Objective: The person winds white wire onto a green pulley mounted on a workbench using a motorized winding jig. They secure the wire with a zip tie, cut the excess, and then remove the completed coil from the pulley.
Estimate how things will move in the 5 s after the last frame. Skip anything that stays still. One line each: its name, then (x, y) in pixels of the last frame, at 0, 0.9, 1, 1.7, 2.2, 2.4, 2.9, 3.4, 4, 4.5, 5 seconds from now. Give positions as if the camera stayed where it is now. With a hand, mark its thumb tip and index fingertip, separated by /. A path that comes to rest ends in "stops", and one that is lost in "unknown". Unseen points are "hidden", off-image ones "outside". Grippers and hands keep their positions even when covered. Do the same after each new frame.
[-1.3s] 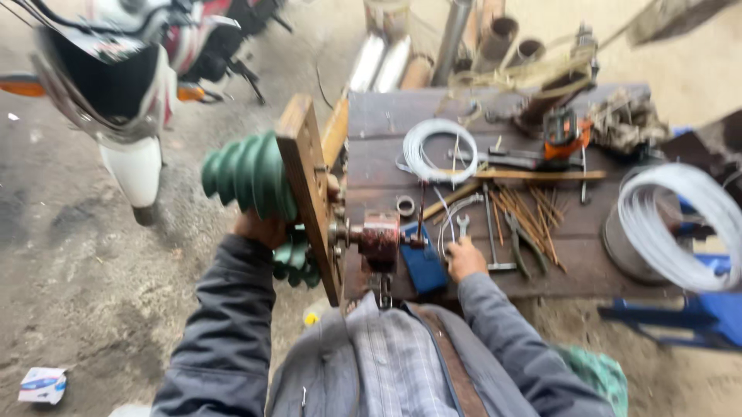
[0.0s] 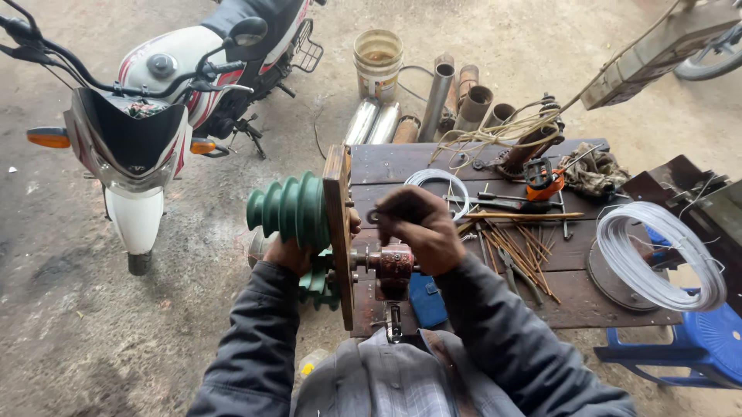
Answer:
green stepped pulley: (290, 210) (302, 210) (301, 210) (300, 212) (300, 212) (302, 212) (314, 204) (296, 197) (313, 185) (283, 205) (294, 196)
wooden board with holes: (340, 235) (350, 236) (351, 236) (350, 236) (350, 236) (352, 235) (359, 233) (341, 231) (348, 243) (335, 231) (343, 234)
dark-handled pliers: (517, 275) (517, 275) (517, 275) (517, 275) (517, 275) (517, 275) (517, 275) (517, 275) (519, 272) (530, 231) (406, 196)
small metal washer: (374, 217) (358, 205) (354, 204) hidden hidden hidden hidden hidden hidden hidden hidden
small metal nut: hidden hidden hidden (358, 204) (358, 205) (360, 211) (353, 203) (346, 194) (350, 187) (336, 200) (352, 193)
left hand: (320, 239)/(327, 224) (336, 238)/(338, 227) (336, 239)/(336, 226) (334, 240)/(333, 228) (328, 238)/(333, 229) (326, 237)/(333, 229) (332, 238)/(340, 219) (318, 259)/(310, 217) (355, 237)/(339, 200) (346, 251)/(321, 224) (360, 233)/(342, 221)
right hand: (388, 221)/(384, 209) (367, 214)/(366, 186) (364, 213)/(360, 185) (361, 211)/(360, 174) (385, 211)/(379, 211) (379, 214)/(364, 205) (349, 202)/(345, 192) (505, 230)/(516, 235) (506, 280)/(522, 274) (509, 244)/(499, 242) (429, 203)/(427, 182)

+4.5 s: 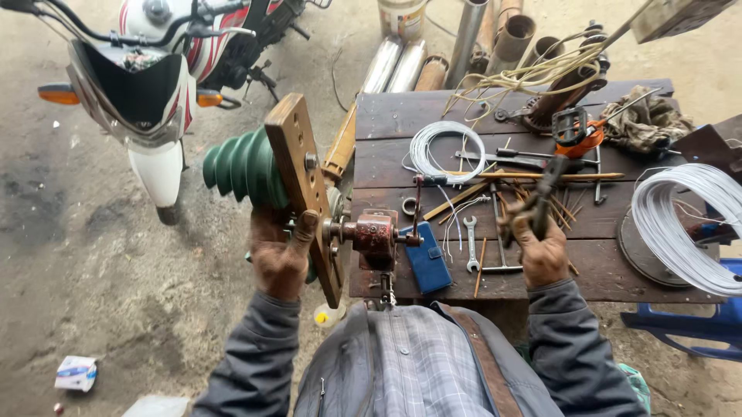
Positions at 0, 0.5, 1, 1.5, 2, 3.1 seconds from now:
green stepped pulley: (245, 168) (262, 157) (270, 158) (273, 167) (282, 166) (278, 256)
wooden board with holes: (307, 197) (319, 199) (325, 199) (328, 197) (334, 185) (315, 265)
dark-handled pliers: (539, 199) (373, 161) (359, 155) (347, 160) (365, 185) (533, 296)
small metal nut: (311, 161) (328, 153) (332, 154) (331, 161) hidden hidden
left hand: (317, 219)/(293, 188) (336, 199)/(320, 184) (345, 205)/(321, 190) (342, 216)/(325, 204) (351, 212)/(337, 202) (290, 263)/(238, 231)
right hand: (516, 212)/(507, 208) (414, 165)/(413, 140) (407, 155)/(403, 122) (405, 175)/(400, 150) (418, 226)/(399, 200) (507, 280)/(545, 251)

